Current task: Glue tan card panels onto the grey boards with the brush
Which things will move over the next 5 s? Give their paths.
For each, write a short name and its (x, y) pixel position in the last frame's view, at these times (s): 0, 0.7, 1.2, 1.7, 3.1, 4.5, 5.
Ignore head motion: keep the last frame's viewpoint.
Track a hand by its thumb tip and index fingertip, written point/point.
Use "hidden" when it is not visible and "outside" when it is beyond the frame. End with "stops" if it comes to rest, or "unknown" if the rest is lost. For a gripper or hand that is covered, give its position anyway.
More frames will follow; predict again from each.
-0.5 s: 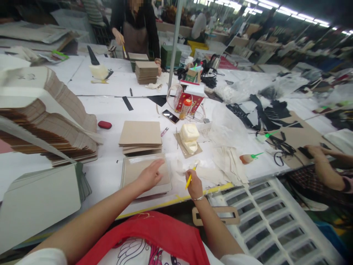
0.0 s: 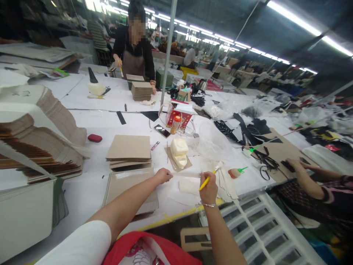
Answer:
yellow-handled glue brush: (208, 180) (162, 176) (149, 171) (149, 170) (149, 175) (126, 128) (149, 148)
white fabric strip: (186, 175) (132, 181) (126, 173) (127, 173) (126, 175) hidden hidden
grey board: (23, 219) (23, 219) (23, 219) (23, 219) outside (133, 193) (133, 193)
left hand: (173, 178)/(171, 181) (117, 183)/(115, 187) (112, 178)/(110, 182) (114, 177)/(111, 182) (11, 255)/(19, 231) (134, 156)/(135, 152) (136, 157)/(134, 152)
right hand: (202, 176)/(204, 175) (154, 175)/(159, 171) (145, 170)/(148, 166) (147, 169)/(149, 166) (141, 177)/(144, 171) (120, 129)/(121, 133) (146, 148)/(146, 147)

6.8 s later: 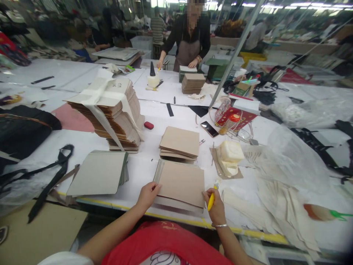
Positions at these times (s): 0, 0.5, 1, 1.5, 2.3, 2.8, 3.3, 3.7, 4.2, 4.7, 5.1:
yellow-handled glue brush: (212, 199) (209, 194) (206, 192) (204, 189) (210, 179) (210, 195) (217, 157) (179, 127) (208, 133) (222, 173) (199, 154)
tan card panel: (180, 141) (180, 141) (180, 141) (180, 141) (180, 141) (180, 141) (180, 141) (180, 141) (180, 141) (182, 141) (172, 125)
grey board: (98, 174) (98, 174) (98, 174) (98, 174) (143, 182) (178, 188) stops
right hand: (204, 194)/(208, 193) (201, 190)/(205, 189) (201, 190)/(205, 188) (199, 188)/(203, 186) (203, 174)/(205, 174) (202, 194)/(206, 190) (213, 153)/(208, 149) (172, 125)/(173, 129) (203, 134)/(203, 134) (215, 166)/(213, 159) (195, 151)/(195, 149)

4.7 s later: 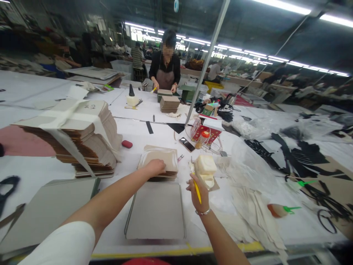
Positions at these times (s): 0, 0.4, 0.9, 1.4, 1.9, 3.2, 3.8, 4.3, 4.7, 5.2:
yellow-handled glue brush: (196, 188) (175, 172) (190, 205) (185, 214) (183, 212) (159, 187) (190, 227) (206, 218) (189, 204) (174, 191)
white fabric strip: hidden hidden hidden hidden hidden hidden (218, 216) (194, 212) (165, 202) (155, 188)
tan card panel: (160, 159) (148, 144) (161, 190) (157, 204) (155, 204) (156, 207) stops
left hand: (165, 172)/(162, 170) (143, 156)/(142, 151) (137, 194)/(138, 197) (133, 211)/(128, 222) (135, 212)/(128, 222) (135, 215)/(142, 209) (136, 214)/(144, 209) (166, 218)/(166, 194) (156, 207)/(155, 206) (142, 189)/(138, 193)
right hand: (190, 182)/(188, 175) (171, 169)/(172, 167) (183, 200)/(185, 198) (179, 211)/(181, 210) (179, 210)/(180, 209) (155, 184)/(154, 186) (188, 228)/(187, 220) (197, 216)/(198, 212) (183, 201)/(184, 199) (171, 190)/(174, 186)

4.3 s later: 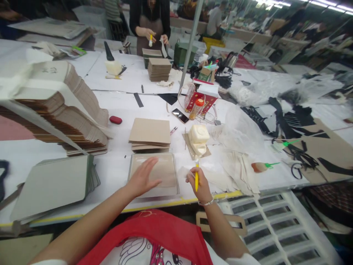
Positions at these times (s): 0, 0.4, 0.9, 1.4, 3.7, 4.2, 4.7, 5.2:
yellow-handled glue brush: (197, 177) (181, 168) (168, 159) (173, 156) (153, 125) (164, 114) (183, 140) (171, 153)
white fabric strip: (186, 174) (158, 168) (150, 158) (152, 157) hidden hidden hidden hidden
tan card panel: (150, 131) (150, 131) (150, 131) (150, 131) (150, 131) (150, 131) (150, 131) (142, 134)
left hand: (159, 181)/(158, 161) (149, 172)/(149, 172) (136, 160)/(134, 164) (131, 161)/(129, 161) (157, 147)/(159, 140) (153, 140)/(155, 137) (154, 142)/(153, 140) (134, 146)/(131, 140)
right hand: (188, 176)/(190, 173) (175, 165)/(177, 164) (165, 159)/(168, 155) (165, 157)/(172, 151) (151, 122)/(151, 128) (159, 112)/(160, 117) (178, 137)/(177, 139) (165, 151)/(168, 150)

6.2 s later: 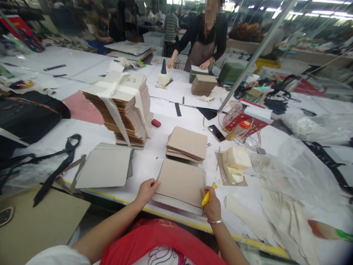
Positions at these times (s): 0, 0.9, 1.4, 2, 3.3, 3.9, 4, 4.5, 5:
yellow-handled glue brush: (207, 196) (205, 191) (206, 178) (235, 197) (230, 199) (208, 176) (206, 174) stops
white fabric strip: hidden hidden hidden hidden (206, 192) (183, 170) stops
left hand: (159, 182)/(157, 188) (161, 182)/(156, 187) (162, 182)/(164, 180) (169, 193)/(174, 189) (208, 200)/(208, 198) (168, 168)/(165, 170) (168, 164)/(165, 167) (168, 162)/(165, 165) (168, 162)/(163, 164)
right hand: (202, 191)/(204, 190) (202, 189)/(203, 188) (201, 175)/(200, 170) (232, 190)/(227, 189) (221, 193)/(223, 191) (201, 172)/(204, 172) (199, 171)/(202, 171) stops

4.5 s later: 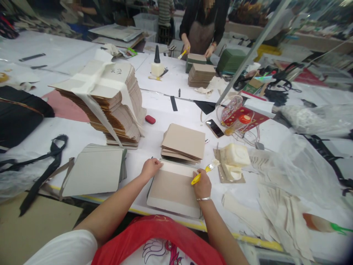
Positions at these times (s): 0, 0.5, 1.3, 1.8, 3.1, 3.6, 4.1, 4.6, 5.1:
yellow-handled glue brush: (200, 176) (202, 175) (197, 174) (235, 204) hidden (194, 125) (212, 173) (217, 176) (210, 202)
white fabric strip: hidden hidden (177, 176) (218, 188) hidden hidden hidden hidden hidden
tan card panel: (184, 140) (184, 140) (184, 140) (184, 140) (184, 140) (184, 140) (185, 141) (190, 140) (177, 188)
grey board: (94, 172) (94, 172) (94, 172) (94, 172) (178, 190) (177, 191) (177, 191) (177, 191) hidden
left hand: (162, 164)/(159, 167) (163, 164)/(157, 166) (161, 164)/(156, 168) (144, 166)/(140, 163) (196, 219)/(200, 198) (190, 160)/(192, 152) (190, 157)/(190, 150) (187, 152)/(184, 142) (154, 188)/(153, 193)
right hand: (195, 173)/(197, 171) (197, 173)/(199, 171) (195, 178)/(192, 175) (233, 205)/(231, 201) unknown

